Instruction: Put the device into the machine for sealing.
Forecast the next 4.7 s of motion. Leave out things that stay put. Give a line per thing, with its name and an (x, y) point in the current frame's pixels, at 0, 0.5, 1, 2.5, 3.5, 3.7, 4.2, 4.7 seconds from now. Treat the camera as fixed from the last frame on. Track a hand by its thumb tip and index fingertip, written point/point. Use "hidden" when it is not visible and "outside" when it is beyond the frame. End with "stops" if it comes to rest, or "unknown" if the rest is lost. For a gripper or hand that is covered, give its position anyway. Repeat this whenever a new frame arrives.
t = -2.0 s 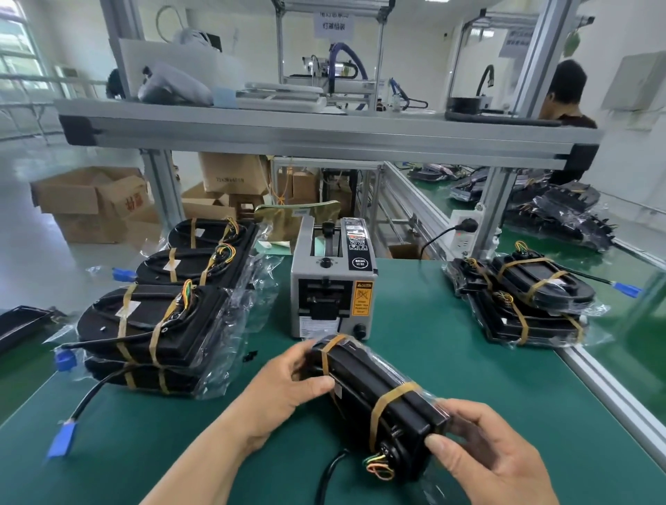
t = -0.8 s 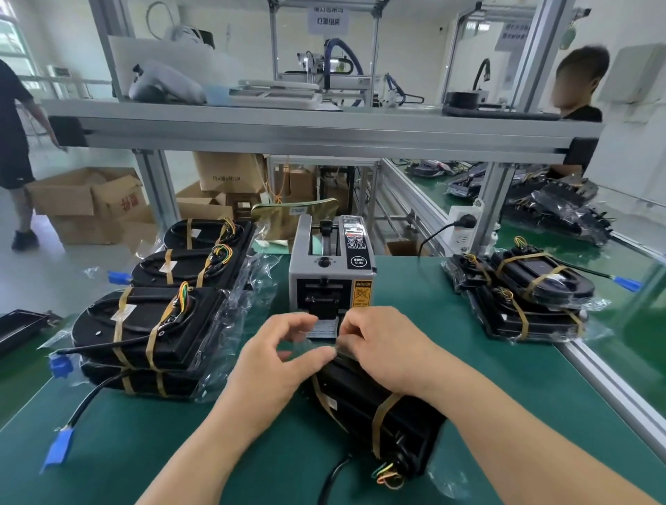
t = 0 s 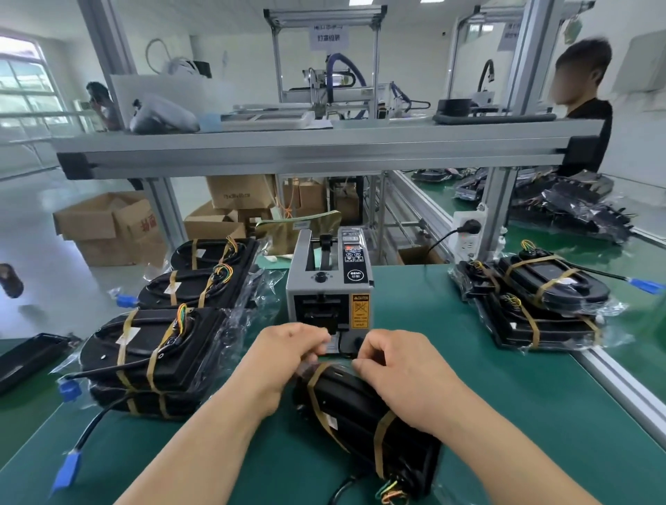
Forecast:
left hand: (329, 333)/(331, 342) (322, 312)/(325, 317) (318, 311)/(312, 310) (339, 368)/(339, 370) (337, 353)/(328, 359) (333, 350)/(329, 358) (352, 371)/(328, 356) (343, 356)/(339, 339)
right hand: (353, 355)/(365, 370) (361, 349)/(370, 365) (363, 344)/(374, 361) (357, 353)/(367, 368) stops

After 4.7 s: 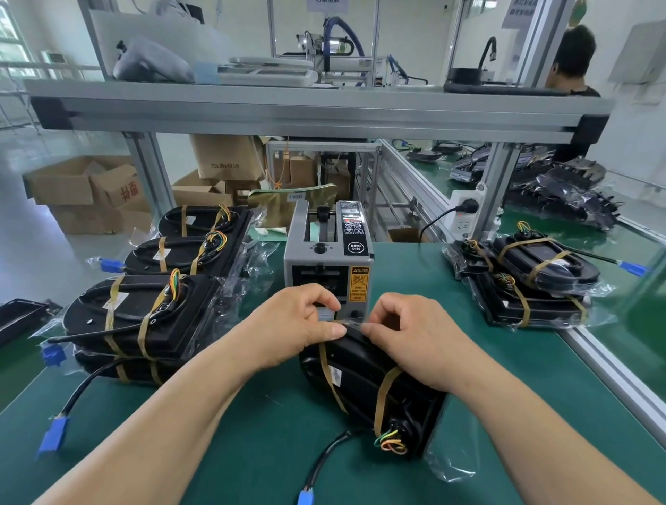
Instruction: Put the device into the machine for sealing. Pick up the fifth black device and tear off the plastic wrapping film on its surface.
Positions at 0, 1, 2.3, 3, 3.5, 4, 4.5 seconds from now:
black lamp unit with rubber bands and blue plug: (373, 389) (348, 420) outside outside hidden hidden hidden
left hand: (344, 326)/(340, 310) (325, 334)/(309, 306) (1, 389)/(33, 412) outside (345, 401)/(350, 402) (466, 353)/(477, 360) (500, 242)/(499, 257)
right hand: (356, 324)/(373, 333) (339, 352)/(325, 312) (94, 446)/(152, 381) (88, 460)/(158, 387) (329, 428)/(333, 400) (492, 374)/(498, 365) (569, 266)/(555, 280)

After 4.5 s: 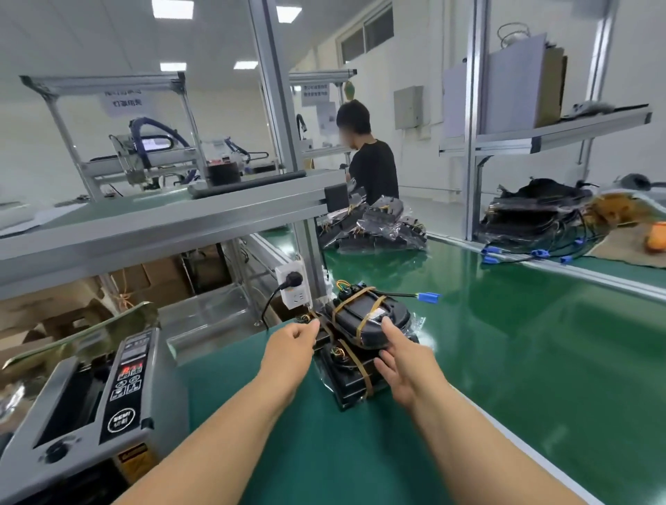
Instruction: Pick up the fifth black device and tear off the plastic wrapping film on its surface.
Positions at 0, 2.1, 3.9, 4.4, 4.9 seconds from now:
black lamp unit with rubber bands and blue plug: (367, 315) outside outside outside outside
left hand: (314, 319)/(320, 334) outside unknown
right hand: (377, 320)/(379, 332) outside outside outside outside

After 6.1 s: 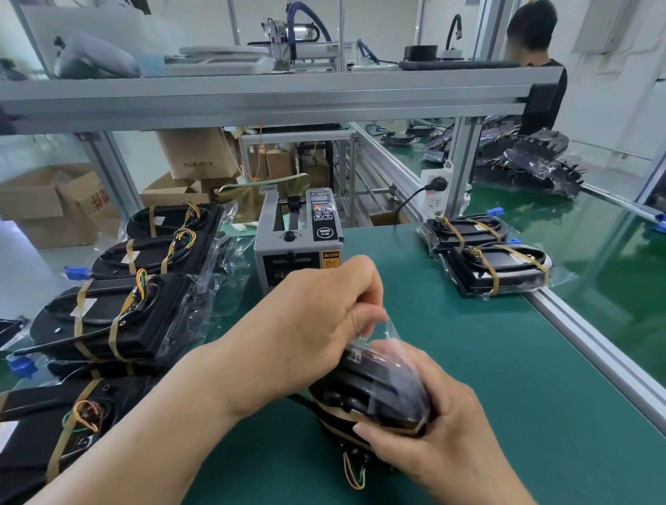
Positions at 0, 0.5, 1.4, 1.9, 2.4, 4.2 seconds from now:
black lamp unit with rubber bands and blue plug: (370, 401) (364, 391) (370, 394) (354, 391) (358, 392) hidden
left hand: (384, 308)/(371, 312) (366, 237)/(358, 247) (363, 343)/(359, 349) (334, 345)/(332, 362) (344, 317)/(332, 356) unknown
right hand: (358, 431)/(366, 343) (356, 435)/(365, 345) (345, 429)/(364, 342) (337, 427)/(351, 348) (345, 424)/(353, 344) unknown

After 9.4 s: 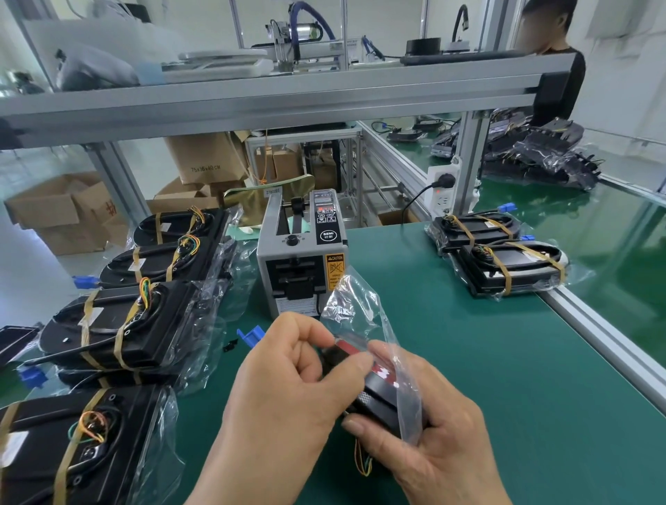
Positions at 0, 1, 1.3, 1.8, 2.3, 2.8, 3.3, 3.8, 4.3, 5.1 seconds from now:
black lamp unit with rubber bands and blue plug: (375, 394) (375, 381) (372, 380) (368, 379) (368, 382) (369, 381) (362, 378) (367, 389) stops
left hand: (376, 361)/(337, 340) (320, 382)/(254, 283) (343, 415)/(326, 316) (345, 390)/(358, 306) (291, 285)/(295, 290) (300, 275)/(298, 277) (295, 287)/(298, 303) (377, 379)/(378, 390) (381, 377)/(379, 384) (385, 381)/(374, 389)
right hand: (348, 416)/(374, 335) (404, 408)/(414, 327) (418, 418)/(412, 333) (404, 431)/(392, 358) (411, 438)/(404, 369) (416, 446)/(400, 368) (395, 466)/(395, 379) (383, 483)/(388, 397) (386, 482)/(391, 394) (392, 490)/(388, 404)

